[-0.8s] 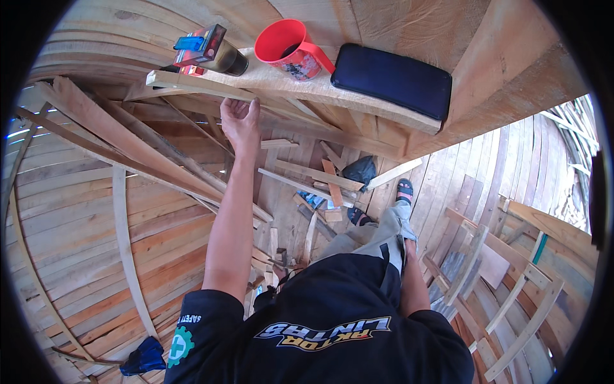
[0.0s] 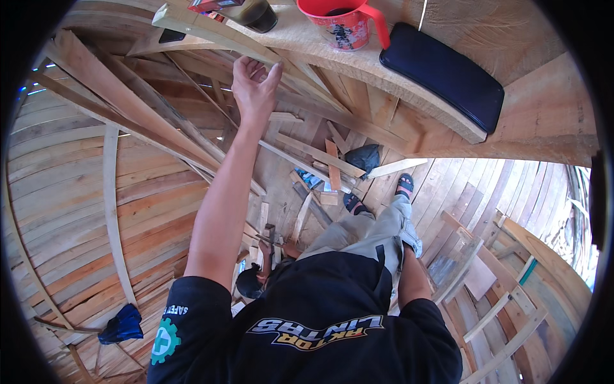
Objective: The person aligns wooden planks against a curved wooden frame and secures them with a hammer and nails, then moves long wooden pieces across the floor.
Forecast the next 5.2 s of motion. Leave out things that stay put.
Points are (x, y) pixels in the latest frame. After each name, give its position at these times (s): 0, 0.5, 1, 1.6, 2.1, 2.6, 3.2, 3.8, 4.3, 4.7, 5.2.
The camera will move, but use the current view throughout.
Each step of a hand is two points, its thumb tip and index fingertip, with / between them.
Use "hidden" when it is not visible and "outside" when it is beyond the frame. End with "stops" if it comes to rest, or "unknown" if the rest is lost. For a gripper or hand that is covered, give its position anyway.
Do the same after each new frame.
long pale wooden plank: (271, 60) (279, 55) (280, 53) (275, 56) (297, 87) (311, 109) (293, 74) (298, 75) (297, 74) (293, 74) (293, 70)
left hand: (281, 65)/(254, 59) (289, 61)/(263, 55) (294, 59)/(266, 51) (289, 62)/(262, 56) unknown
right hand: (400, 222)/(398, 214) (403, 227)/(399, 220) (416, 240)/(416, 241) (431, 204)/(431, 201) (381, 138)/(378, 136) (378, 138)/(374, 135) (348, 95)/(345, 91) (282, 29)/(278, 22) (273, 26)/(263, 28) (262, 30)/(259, 34) (263, 29)/(263, 37)

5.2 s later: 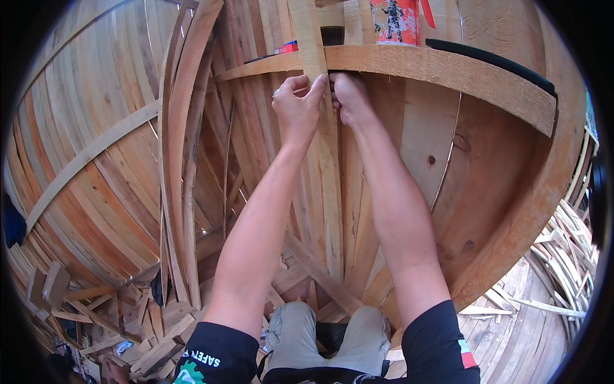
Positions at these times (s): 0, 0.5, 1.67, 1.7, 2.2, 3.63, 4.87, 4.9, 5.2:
long pale wooden plank: (326, 130) (325, 127) (323, 127) (324, 128) (271, 143) outside hidden hidden hidden
small dark pencil: hidden (332, 75) (351, 165) (351, 174) (342, 280) hidden hidden hidden hidden
left hand: (324, 78)/(308, 80) (320, 78)/(308, 81) (322, 77)/(303, 79) (320, 78)/(301, 79) (255, 96)/(247, 87) unknown
right hand: (327, 73)/(323, 77) (338, 74)/(332, 76) (361, 164)/(351, 165) (360, 174)/(350, 175) (347, 276)/(341, 280) outside outside outside outside

